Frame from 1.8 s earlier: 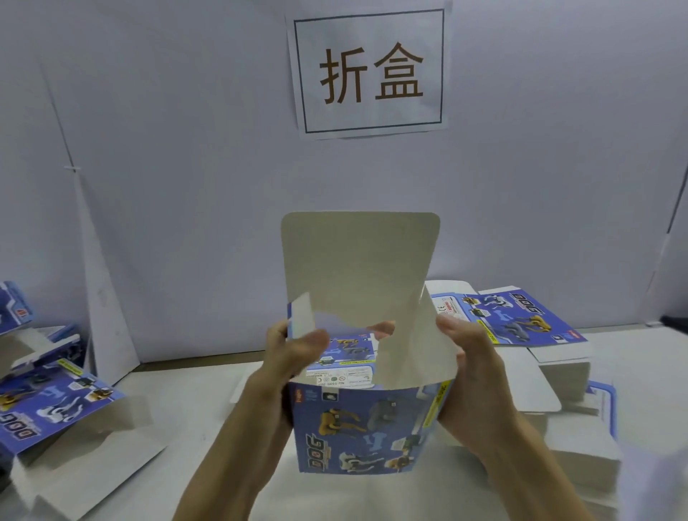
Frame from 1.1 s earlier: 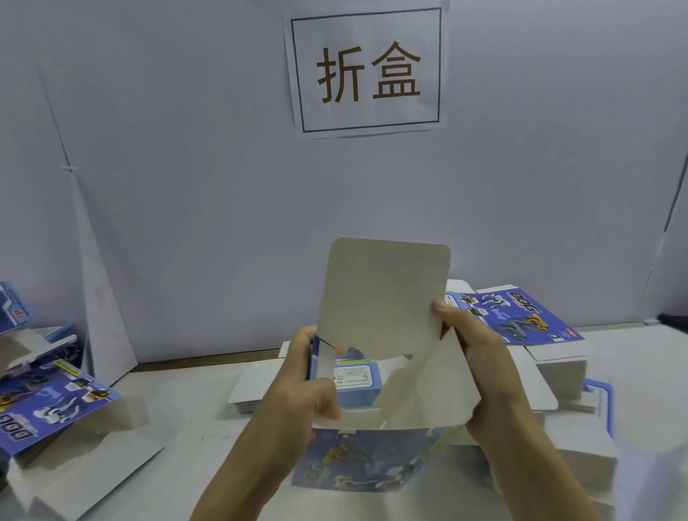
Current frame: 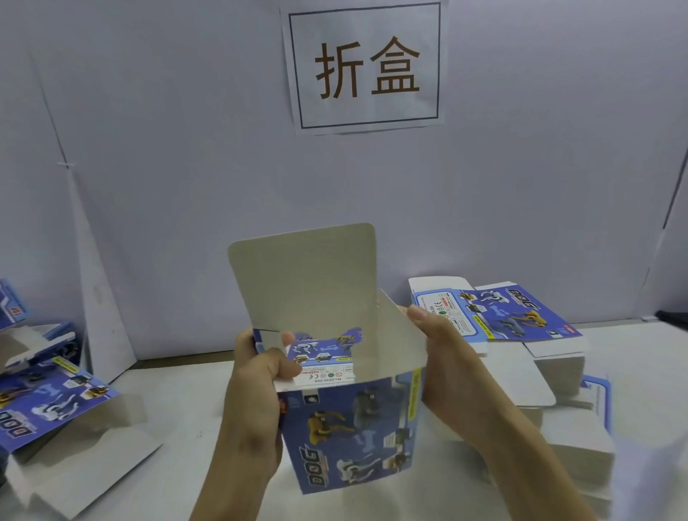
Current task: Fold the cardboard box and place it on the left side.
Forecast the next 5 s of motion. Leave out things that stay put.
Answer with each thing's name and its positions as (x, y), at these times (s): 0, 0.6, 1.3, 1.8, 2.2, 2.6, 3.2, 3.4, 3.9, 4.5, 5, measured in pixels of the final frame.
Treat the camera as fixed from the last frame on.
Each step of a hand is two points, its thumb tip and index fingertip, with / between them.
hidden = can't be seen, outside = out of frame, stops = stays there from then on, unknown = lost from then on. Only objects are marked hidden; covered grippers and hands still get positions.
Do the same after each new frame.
blue robot dog cardboard box: (344, 381) (335, 373) (339, 350) (342, 343) (354, 356) (343, 342) (328, 356) (331, 356) (348, 365) (334, 361) (328, 359)
left hand: (291, 360)/(289, 339) (300, 353)/(282, 329) (302, 354)/(306, 319) (289, 373)/(304, 319) (330, 328)/(305, 295) (397, 409)/(311, 287) (375, 413)/(329, 289) (380, 412)/(342, 287) (398, 434)/(371, 299) (377, 425)/(354, 292) (372, 415)/(343, 289)
right hand: (408, 311)/(361, 304) (399, 334)/(373, 305) (366, 343)/(357, 325) (375, 350)/(372, 333) (413, 344)/(410, 324) (394, 339)/(398, 345) (451, 307)/(436, 284) (442, 294)/(434, 298) (495, 319)/(456, 315) (436, 300)/(418, 303) (429, 296)/(417, 281)

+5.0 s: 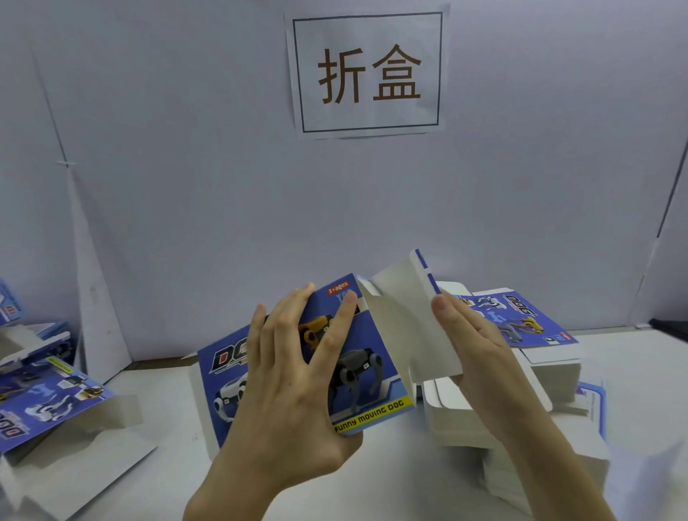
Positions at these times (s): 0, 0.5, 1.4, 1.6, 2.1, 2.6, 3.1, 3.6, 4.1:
blue robot dog cardboard box: (328, 363) (309, 366) (317, 371) (315, 371) (305, 352) (363, 421) (362, 425) (366, 418) (366, 413)
left hand: (371, 419)/(344, 293) (373, 419)/(342, 294) (385, 417)/(345, 299) (383, 418)/(342, 297) (398, 372)/(276, 257) (322, 348)/(310, 321) (295, 350)/(300, 343) (303, 350)/(289, 333) (327, 356)/(290, 302)
right hand: (430, 302)/(418, 286) (382, 319)/(364, 274) (361, 343)/(353, 282) (358, 344)/(354, 283) (377, 341)/(381, 285) (403, 339)/(393, 300) (400, 340)/(395, 317) (419, 334)/(406, 302) (432, 350)/(426, 301)

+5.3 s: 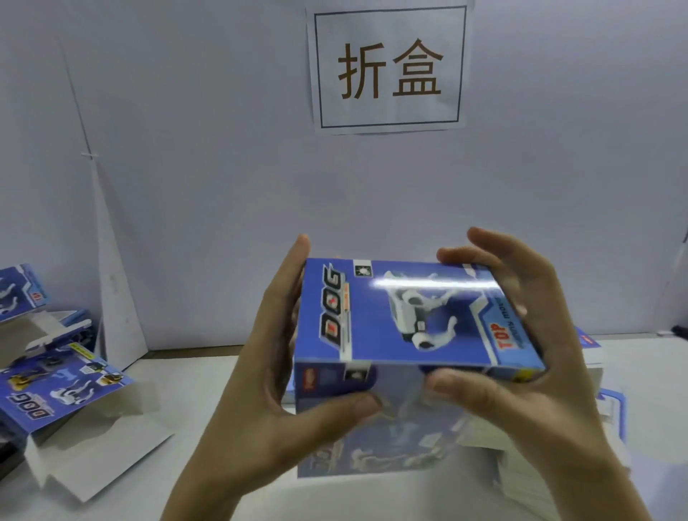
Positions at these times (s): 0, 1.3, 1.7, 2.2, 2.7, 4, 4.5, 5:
blue robot dog cardboard box: (403, 360) (393, 347) (400, 336) (380, 325) (387, 355) (302, 304) (316, 300) (305, 279)
left hand: (387, 421)/(312, 244) (321, 311)/(334, 288) (335, 331)/(348, 318) (270, 310)/(316, 333) (300, 306)/(357, 317) (295, 326)/(279, 312) (294, 316)/(292, 297) (339, 344)/(304, 314)
right hand: (422, 391)/(462, 233) (458, 348)/(440, 280) (486, 315)/(438, 291) (455, 290)/(431, 321) (477, 295)/(458, 339) (441, 303)/(425, 296) (459, 297)/(439, 297) (429, 322)/(409, 335)

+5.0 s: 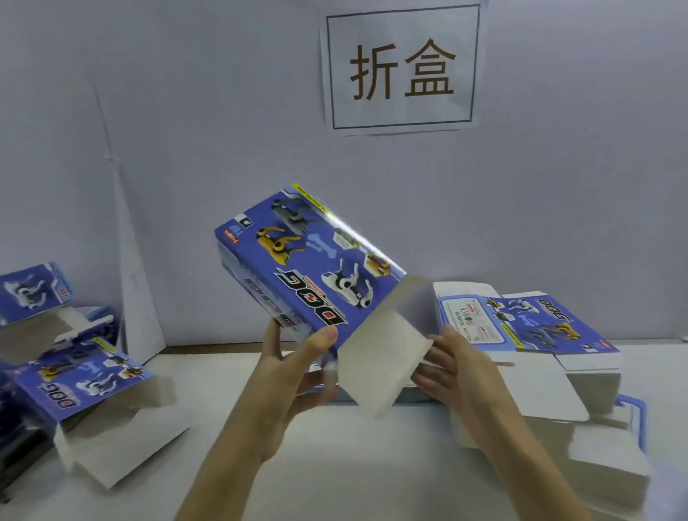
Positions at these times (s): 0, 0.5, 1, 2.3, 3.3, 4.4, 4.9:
blue robot dog cardboard box: (317, 279) outside hidden hidden hidden hidden hidden
blue robot dog cardboard box: (370, 343) (370, 343) (370, 343) (380, 316) (394, 334) (384, 347) (404, 345)
left hand: (349, 344)/(316, 314) (151, 252)/(113, 254) (341, 387)/(346, 360) (358, 324)/(344, 290) (337, 336)/(314, 313) (358, 330)/(339, 297) (356, 319)/(367, 299)
right hand: (440, 323)/(420, 336) (400, 364)/(388, 366) (373, 387)/(365, 387) (402, 354)/(377, 333) (445, 318)/(425, 324) (402, 352)/(412, 293) (477, 310)/(415, 303)

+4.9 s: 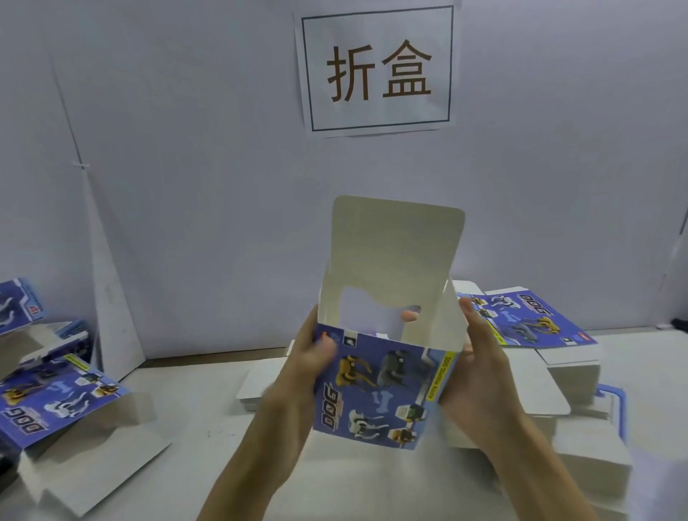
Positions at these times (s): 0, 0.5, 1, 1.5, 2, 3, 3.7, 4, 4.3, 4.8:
blue robot dog cardboard box: (385, 349) (368, 362) (367, 380) (352, 394) (339, 363) (392, 361) (352, 362) (364, 356) (377, 339) (372, 353)
left hand: (336, 324)/(348, 303) (338, 339)/(344, 318) (354, 366)/(352, 332) (296, 315)/(313, 338) (296, 318)/(303, 361) (380, 359)/(359, 293) (321, 361)/(328, 321) (309, 372)/(321, 339) (349, 340)/(332, 296) (422, 414)/(331, 282)
right hand: (457, 309)/(397, 305) (423, 334)/(377, 323) (423, 347)/(389, 322) (408, 356)/(364, 329) (396, 330)/(398, 336) (426, 317)/(409, 327) (402, 339)/(385, 329) (414, 340)/(392, 335) (455, 343)/(455, 326) (466, 300)/(475, 296)

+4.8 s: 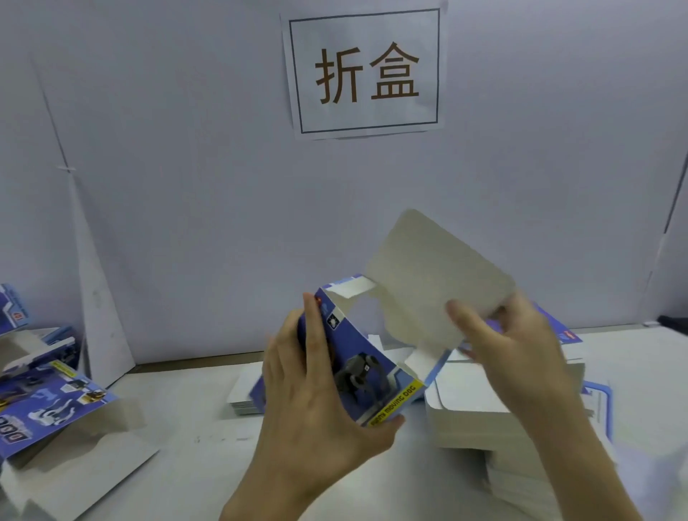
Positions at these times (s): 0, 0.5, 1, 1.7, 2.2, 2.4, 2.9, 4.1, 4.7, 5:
blue robot dog cardboard box: (360, 354) (338, 368) (331, 365) (339, 370) (335, 374) (330, 379) (327, 379) (330, 390) (357, 422) (357, 421)
left hand: (407, 416)/(314, 285) (393, 422)/(327, 288) (394, 428)/(331, 282) (392, 432)/(336, 288) (386, 440)/(345, 300) (387, 442)/(359, 307) (392, 445)/(353, 303) (386, 382)/(271, 269) (293, 346)/(291, 330) (290, 347)/(288, 331)
right hand: (451, 301)/(459, 297) (418, 315)/(416, 311) (436, 311)/(404, 272) (430, 329)/(425, 251) (451, 341)/(423, 295) (435, 327)/(414, 304) (403, 333)/(394, 295) (380, 338)/(374, 298) (406, 314)/(386, 309) (405, 316)/(383, 315)

